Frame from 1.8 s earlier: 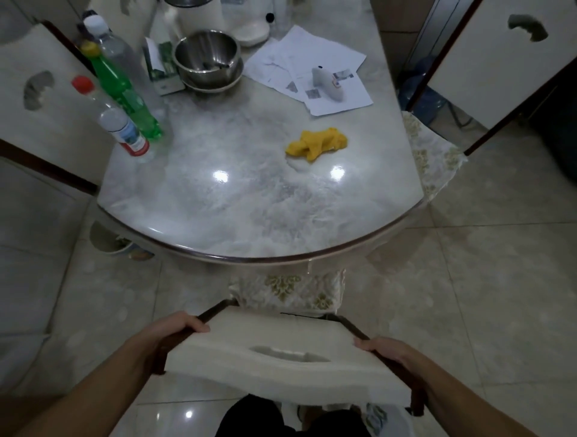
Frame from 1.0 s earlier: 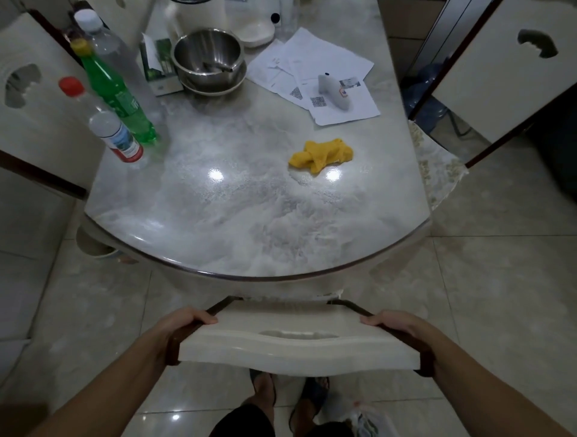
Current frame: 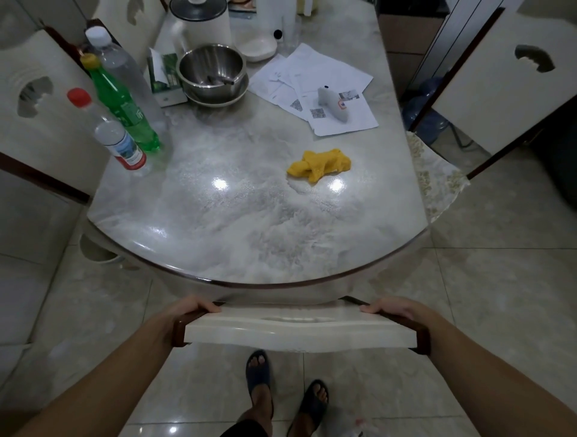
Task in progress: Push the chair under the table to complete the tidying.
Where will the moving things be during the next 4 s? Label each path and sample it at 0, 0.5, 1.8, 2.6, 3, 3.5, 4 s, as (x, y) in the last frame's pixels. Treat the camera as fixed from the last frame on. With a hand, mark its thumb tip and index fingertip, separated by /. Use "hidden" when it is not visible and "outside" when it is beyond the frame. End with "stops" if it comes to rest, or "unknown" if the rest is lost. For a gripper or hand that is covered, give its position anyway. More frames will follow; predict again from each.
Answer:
left hand: (220, 321)/(218, 319) (224, 314)/(224, 320) (305, 271)/(296, 272) (500, 219)/(487, 226) (539, 162)/(541, 169) (557, 121)/(545, 130) outside/(570, 112)
right hand: (361, 311)/(365, 322) (363, 310)/(368, 320) (393, 301)/(392, 307) (546, 219)/(574, 218) (573, 167)/outside outside outside

